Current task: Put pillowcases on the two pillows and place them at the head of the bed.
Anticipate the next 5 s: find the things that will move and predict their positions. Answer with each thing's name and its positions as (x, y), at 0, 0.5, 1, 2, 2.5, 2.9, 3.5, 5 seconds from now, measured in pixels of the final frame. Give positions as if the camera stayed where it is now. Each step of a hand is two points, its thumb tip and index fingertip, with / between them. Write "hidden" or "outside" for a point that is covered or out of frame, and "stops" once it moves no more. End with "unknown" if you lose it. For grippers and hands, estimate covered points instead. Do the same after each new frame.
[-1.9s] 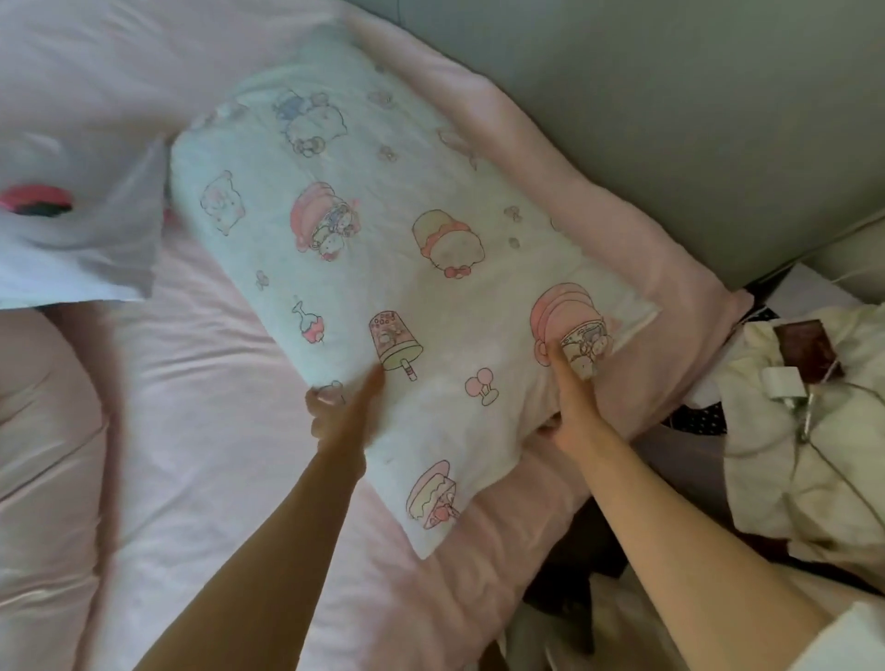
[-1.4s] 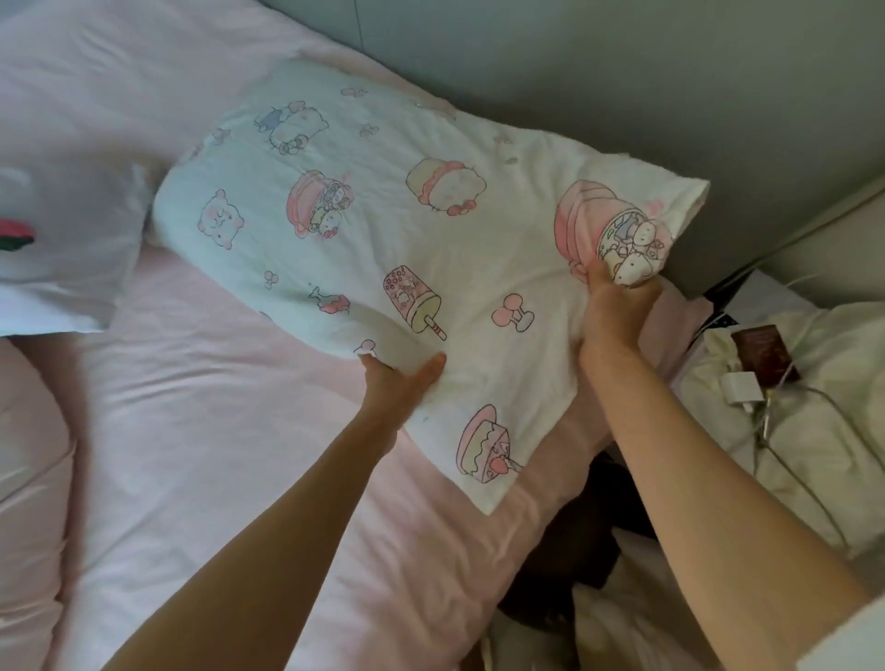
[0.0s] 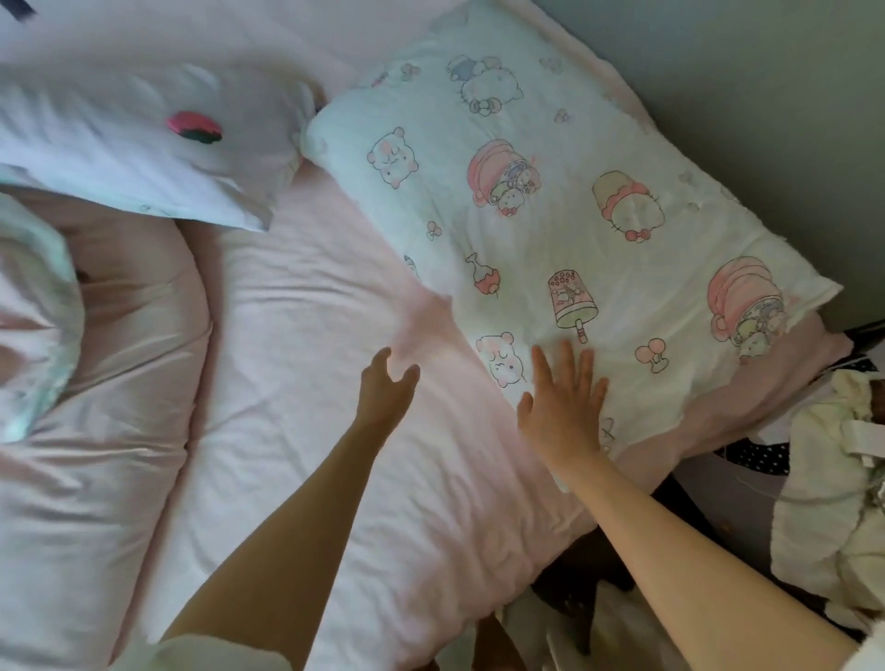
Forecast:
floral quilt with pink underside: (90, 415) (90, 415) (90, 415) outside outside outside outside (20, 231)
left hand: (416, 365)/(388, 346) (78, 588)/(60, 581) outside outside/(59, 658) outside (237, 545)/(242, 493) (404, 615)/(387, 660) (127, 317)/(141, 324)
right hand: (529, 391)/(540, 340) (272, 494)/(269, 452) (84, 546)/(98, 504) outside (140, 649)/(182, 591) (241, 457)/(269, 458) (363, 484)/(344, 547) (313, 349)/(318, 293)

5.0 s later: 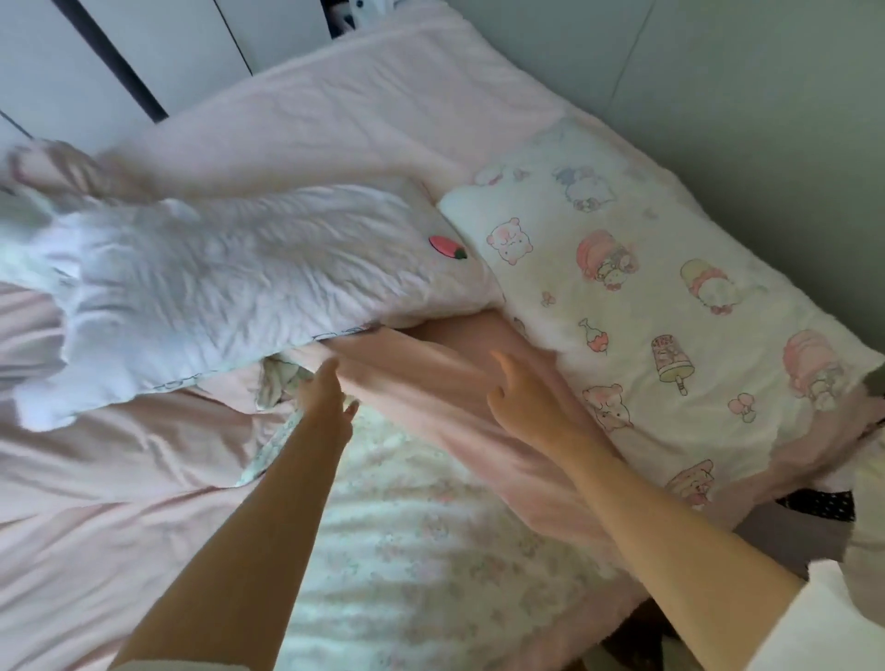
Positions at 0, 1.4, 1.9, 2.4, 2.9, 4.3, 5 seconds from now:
white cartoon-print pillow: (650, 304) (650, 304) (650, 304) (650, 304) (650, 304) (650, 304) (609, 302)
white cartoon-print pillow with strawberry patch: (256, 284) (237, 46) (360, 78) (411, 96) (421, 95) (483, 108) (483, 108)
left hand: (340, 357)/(338, 363) (336, 139)/(318, 125) (374, 195)/(363, 208) (379, 190)/(380, 203) (393, 170)/(384, 179) (477, 205)/(448, 198) (535, 268)/(510, 287)
right hand: (495, 387)/(489, 343) (390, 101)/(405, 70) (437, 127)/(466, 91) (472, 115)/(471, 132) (465, 109)/(474, 112) (528, 171)/(540, 148) (651, 214)/(679, 229)

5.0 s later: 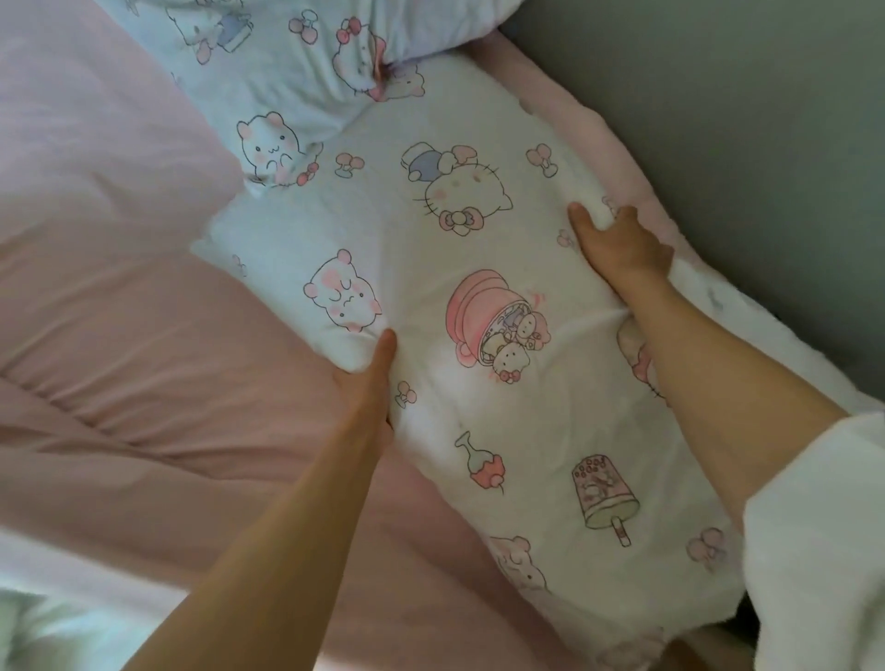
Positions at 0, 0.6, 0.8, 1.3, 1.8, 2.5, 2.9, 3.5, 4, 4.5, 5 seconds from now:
white cartoon-print pillow: (519, 360) (599, 438) (649, 399) (637, 332) stops
floral quilt with pink underside: (124, 567) (124, 567) (124, 567) (124, 567) (124, 567) outside outside (186, 651) (291, 618) (398, 595) (352, 578)
left hand: (397, 324)/(373, 339) (438, 390)/(420, 388) (477, 348)/(457, 350) (539, 377)/(499, 320) (462, 471)/(453, 420) outside outside/(445, 586) (350, 473)/(329, 405) (386, 385)/(392, 383) (469, 380)/(458, 338) (583, 506)/(618, 451)
right hand: (575, 206)/(618, 218) (716, 237)/(749, 252) (849, 152)/(883, 168) (624, 366)/(650, 310) (553, 508)/(550, 463) outside (619, 580)/(615, 573) (473, 524)/(442, 453) (520, 492)/(526, 485) (606, 465)/(626, 443) (699, 525)/(714, 516)

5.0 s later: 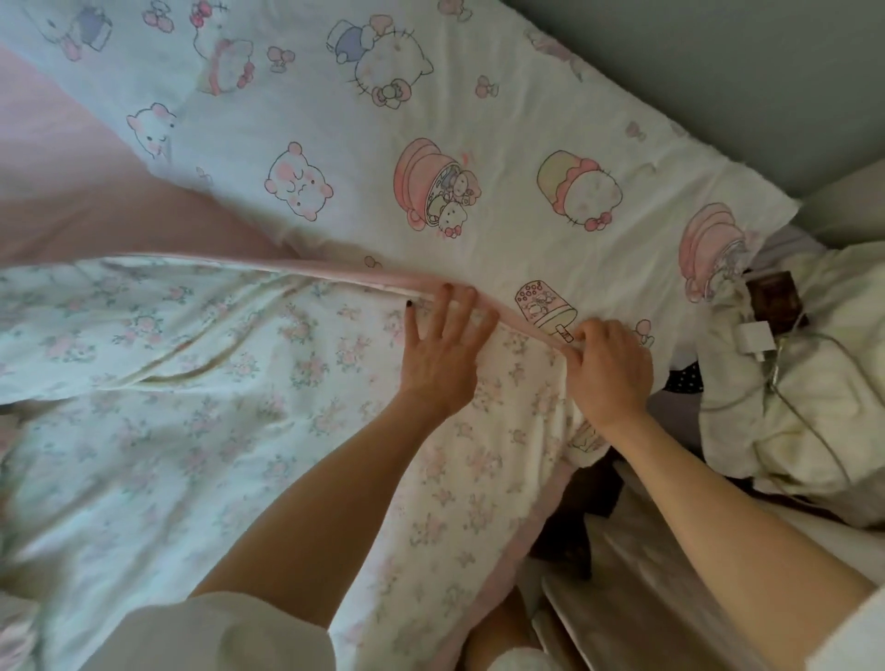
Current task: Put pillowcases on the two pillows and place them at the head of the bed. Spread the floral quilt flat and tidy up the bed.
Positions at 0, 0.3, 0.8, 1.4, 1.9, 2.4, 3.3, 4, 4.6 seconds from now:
floral quilt with pink underside: (263, 429) (232, 456) (232, 456) (232, 456) (232, 456) outside hidden hidden hidden
left hand: (472, 354)/(492, 300) (389, 336)/(390, 293) (64, 661)/(0, 639) outside outside outside unknown
right hand: (567, 346)/(580, 337) (463, 376)/(446, 345) (192, 555)/(191, 510) outside outside outside unknown

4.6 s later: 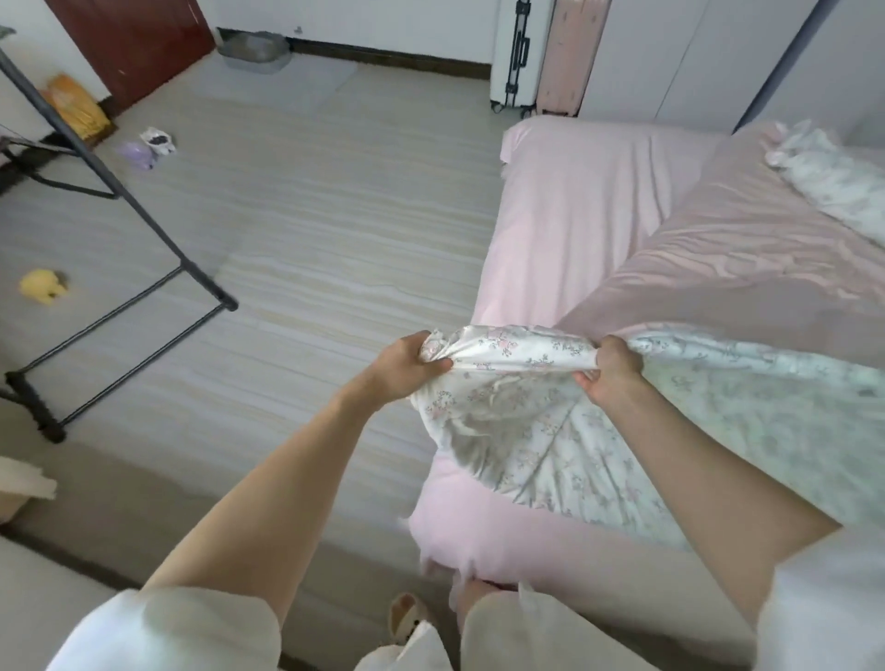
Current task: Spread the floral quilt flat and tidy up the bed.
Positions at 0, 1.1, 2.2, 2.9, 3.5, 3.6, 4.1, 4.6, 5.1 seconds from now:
floral quilt with pink underside: (705, 374) (642, 343) (611, 416) (589, 405) (605, 403) (636, 399) (636, 399) (655, 402) (694, 369)
left hand: (456, 362)/(452, 353) (408, 224)/(412, 232) (514, 280)/(520, 280) (427, 288)/(430, 293) (416, 310)/(431, 295) (433, 297)/(445, 287) (522, 242)/(540, 241) (590, 250)/(621, 246) (620, 219)/(622, 231)
right hand: (593, 342)/(596, 341) (444, 254)/(444, 257) (478, 399)/(464, 420) (459, 446)/(452, 467) (425, 383)/(441, 395) (437, 369)/(450, 379) (525, 306)/(537, 320) (622, 307)/(624, 330) (641, 248)/(652, 260)

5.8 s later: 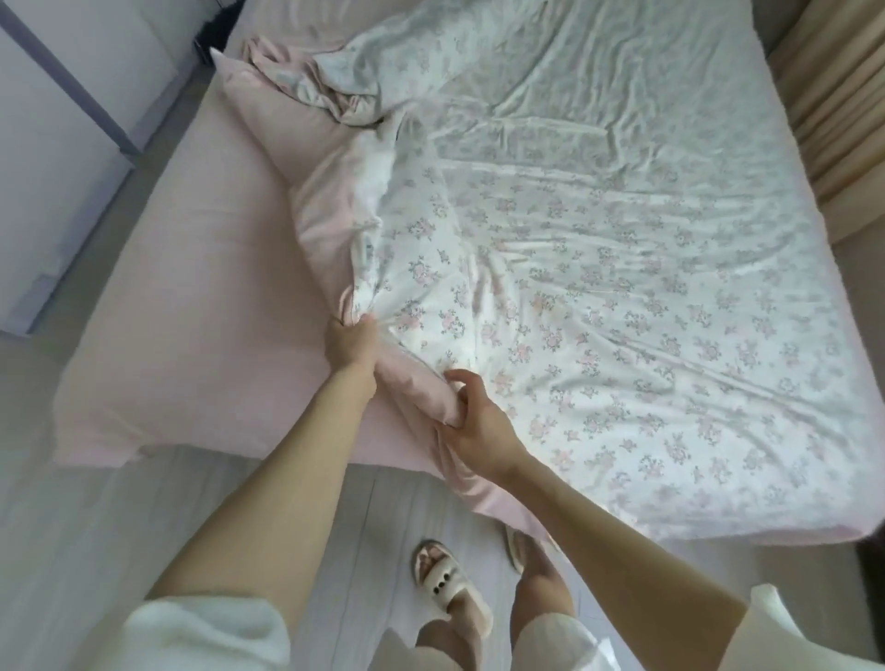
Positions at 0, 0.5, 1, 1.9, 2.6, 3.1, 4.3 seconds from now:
floral quilt with pink underside: (567, 263) (448, 293) (466, 222) stops
left hand: (365, 319)/(355, 315) (158, 584)/(133, 592) (191, 646)/(181, 640) outside outside outside outside
right hand: (438, 417)/(443, 370) (305, 563)/(265, 549) (379, 592)/(361, 569) outside outside outside outside

